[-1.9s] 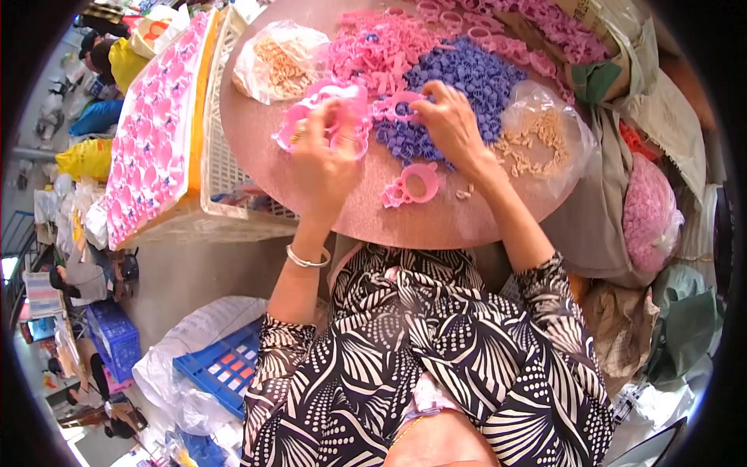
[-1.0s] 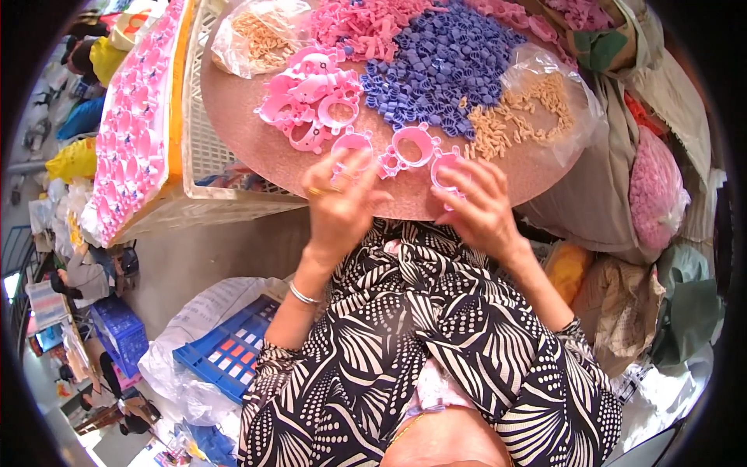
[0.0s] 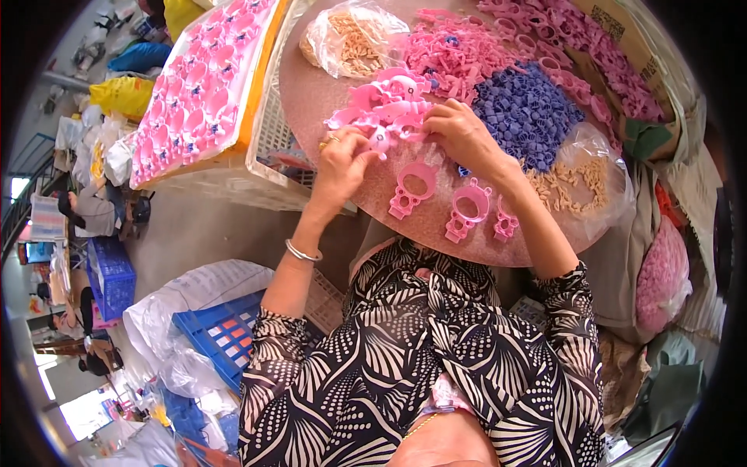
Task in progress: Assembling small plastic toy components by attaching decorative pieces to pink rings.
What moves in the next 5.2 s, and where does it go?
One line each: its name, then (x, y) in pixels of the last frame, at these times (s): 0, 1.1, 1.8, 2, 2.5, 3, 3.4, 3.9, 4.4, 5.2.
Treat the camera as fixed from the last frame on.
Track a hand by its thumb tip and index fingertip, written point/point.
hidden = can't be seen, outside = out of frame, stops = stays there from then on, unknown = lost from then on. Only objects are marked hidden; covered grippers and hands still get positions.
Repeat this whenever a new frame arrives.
bunch of pink plastic rings: (385, 111) (398, 106) (385, 95) (385, 95) (385, 95) (385, 91) (434, 53) (419, 63) (405, 74) (412, 57)
pink plastic toy ring: hidden hidden hidden hidden (322, 79) (318, 101) (314, 84) stops
pink plastic toy ring: hidden hidden (404, 136) (393, 135) (419, 132) (419, 132) (419, 132) (440, 123) (431, 116) (431, 116)
left hand: (374, 154)/(365, 146) (328, 108)/(320, 99) (346, 106)/(363, 84) (343, 103)/(349, 79) (310, 69)/(325, 66) (334, 85)/(341, 84) (400, 112)/(386, 101) (381, 69)/(393, 72) (408, 106)/(413, 110) (395, 94)/(405, 95)
right hand: (435, 138)/(425, 129) (434, 126)/(424, 119) (438, 147)/(424, 140) (429, 144)/(412, 136) (424, 68)/(402, 53) (382, 93)/(395, 87) (452, 49)/(454, 52) (452, 114)/(458, 122) (418, 81)/(414, 69) (423, 66)/(418, 63)

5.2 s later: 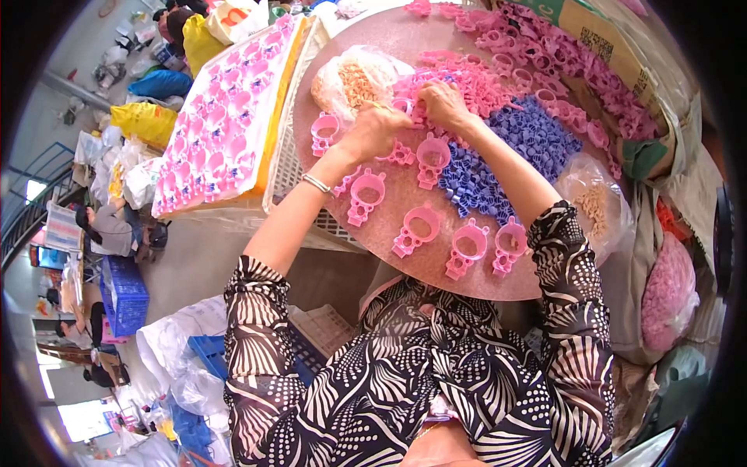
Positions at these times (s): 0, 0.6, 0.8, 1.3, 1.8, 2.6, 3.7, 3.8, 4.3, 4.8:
pink plastic toy ring: (509, 245) (509, 245) (509, 245) (509, 245) (509, 245) (509, 245) (509, 245) (509, 245) (509, 245) (494, 258)
bunch of pink plastic rings: (411, 103) (401, 116) (399, 115) (402, 115) hidden hidden hidden hidden hidden hidden
pink plastic toy ring: hidden hidden hidden hidden (408, 127) (408, 144) stops
pink plastic toy ring: hidden hidden hidden hidden (401, 102) (401, 91) (540, 267) (540, 261) hidden hidden
left hand: (397, 139)/(406, 140) (370, 117)/(378, 110) (379, 124)/(387, 113) (382, 121)/(389, 113) (373, 120)/(384, 111) (393, 91)/(393, 82) (385, 166)/(393, 153) (388, 166)/(396, 153) (398, 174)/(400, 160) (460, 293)/(462, 272)
right hand: (424, 109)/(419, 106) (410, 113)/(417, 103) (409, 121)/(414, 107) (401, 121)/(418, 110) (434, 130)/(424, 123) (403, 89)/(406, 85) (520, 275)/(527, 277) (517, 271)/(526, 268) (522, 248)/(536, 228) (513, 241)/(515, 238)

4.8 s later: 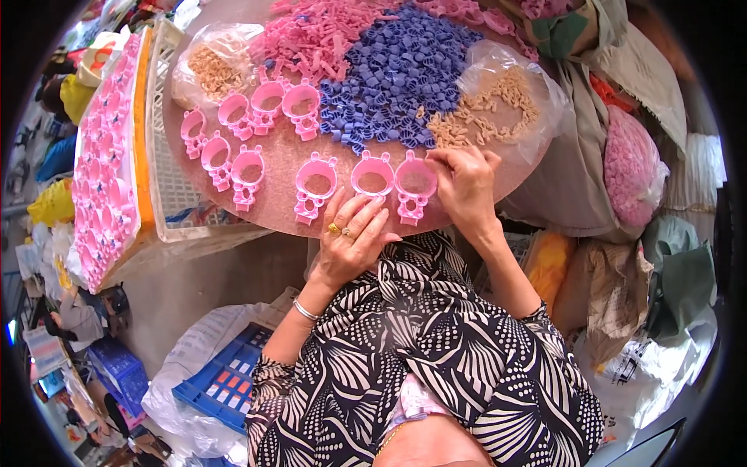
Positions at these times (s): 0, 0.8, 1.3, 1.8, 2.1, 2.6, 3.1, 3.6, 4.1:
small blue plastic piece: hidden (419, 138) (474, 193) (466, 200) stops
small blue plastic piece: hidden hidden hidden hidden hidden (410, 145) (421, 202) stops
left hand: (394, 236)/(386, 213) (402, 228)/(392, 208) (396, 227)/(389, 207) (394, 225)/(388, 206) (394, 227)/(388, 207) (398, 226)/(389, 208) (407, 233)/(398, 216) (405, 230)/(396, 216) (418, 220)/(406, 208)
right hand: (432, 160)/(432, 155) (418, 121)/(418, 117) (480, 190)/(485, 185) (471, 195)/(479, 193) (477, 164)/(480, 157) (425, 144)/(413, 136) (431, 197)/(429, 191) (428, 191)/(437, 183) (431, 195)/(431, 187)

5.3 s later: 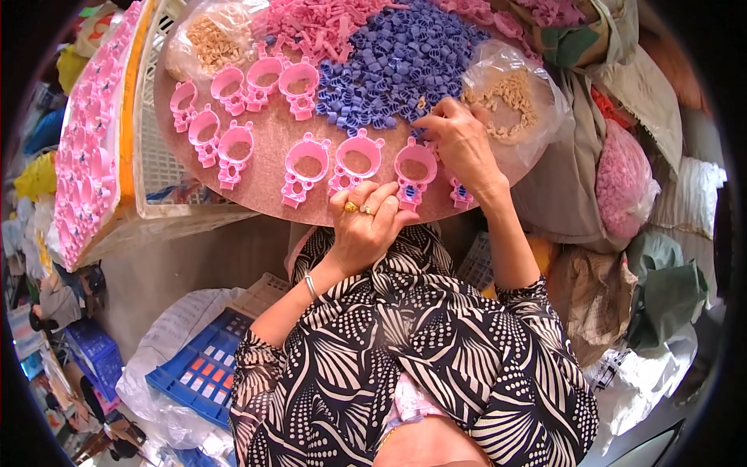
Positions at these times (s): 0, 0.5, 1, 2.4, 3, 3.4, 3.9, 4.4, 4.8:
small blue plastic piece: (418, 132) (378, 151) (354, 179) (354, 175) (358, 177) (362, 178) stops
left hand: (412, 215)/(396, 202) (362, 204)/(349, 186) (350, 205)/(346, 191) (356, 195)/(345, 191) (362, 193)/(346, 192) (363, 196)/(348, 196) (370, 203)/(349, 196) (324, 200)/(295, 200) (316, 193)/(295, 185)
right hand: (434, 136)/(422, 123) (390, 155)/(382, 144) (377, 166)/(357, 164) (365, 180)/(360, 164) (381, 177)/(352, 162) (386, 178)/(359, 159) (447, 127)/(441, 120) (442, 124)/(440, 118) (320, 160)/(321, 155)

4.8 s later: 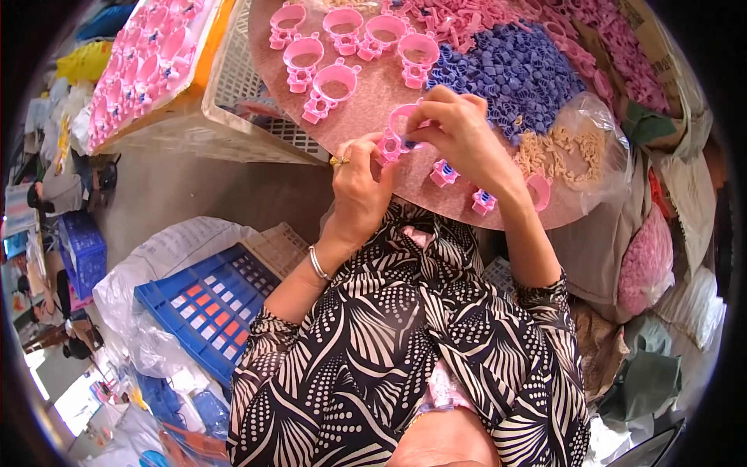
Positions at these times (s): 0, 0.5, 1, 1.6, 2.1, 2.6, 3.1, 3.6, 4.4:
pink plastic toy ring: (400, 130) (401, 147) (410, 128) (410, 136) (417, 143) stops
pink plastic toy ring: (331, 89) (331, 89) (331, 89) (331, 89) (331, 89) (337, 91) (394, 105) (397, 111) (386, 101)
small blue plastic piece: (410, 144) (396, 150) stops
small blue plastic piece: hidden hidden hidden hidden hidden hidden (390, 120) (386, 128) (374, 124)
left hand: (395, 161)/(381, 145) (400, 162)/(385, 145) (405, 162)/(388, 145) (406, 167)/(388, 144) (351, 131)/(320, 125) (339, 120)/(313, 116) (390, 139)/(369, 130) (391, 145)/(374, 135) (384, 140)/(357, 138)
right hand: (417, 132)/(419, 128) (398, 139)/(401, 137) (405, 141)/(407, 138) (460, 132)/(434, 109) (468, 107)/(464, 108) (459, 117)/(472, 110) (401, 122)/(392, 113) (410, 129)/(401, 115) (427, 123)/(400, 102)

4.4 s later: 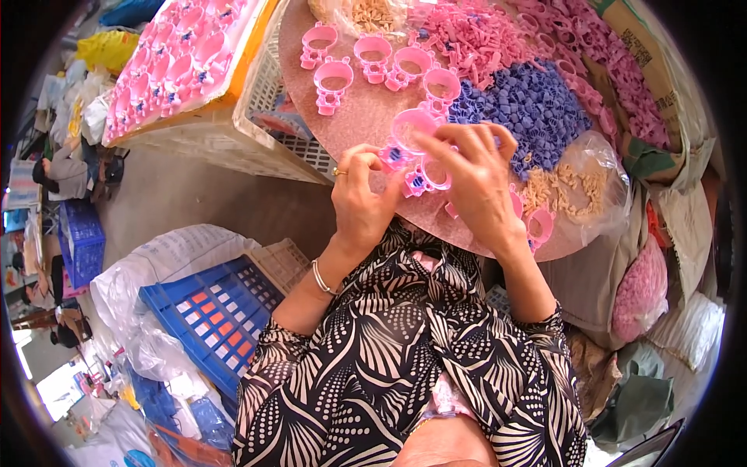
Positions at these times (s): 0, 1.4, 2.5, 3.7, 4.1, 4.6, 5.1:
pink plastic toy ring: (409, 134) hidden (376, 154) stops
pink plastic toy ring: (440, 90) (438, 86) (452, 88) (461, 86) (460, 84) (465, 85) (369, 79)
small blue plastic piece: hidden (471, 106) (441, 107) (449, 107) (449, 109) (451, 107) (361, 98)
left hand: (402, 170)/(379, 167) (431, 114)/(419, 80) (444, 121)/(425, 97) (454, 126)/(430, 102) (458, 127)/(432, 103) (460, 130)/(435, 106) (368, 110)/(342, 96)
right hand: (445, 158)/(422, 137) (469, 118)/(471, 102) (455, 114)/(452, 106) (460, 114)/(462, 109) (462, 107)/(465, 105) (458, 107)/(463, 98) (438, 128)/(426, 115)

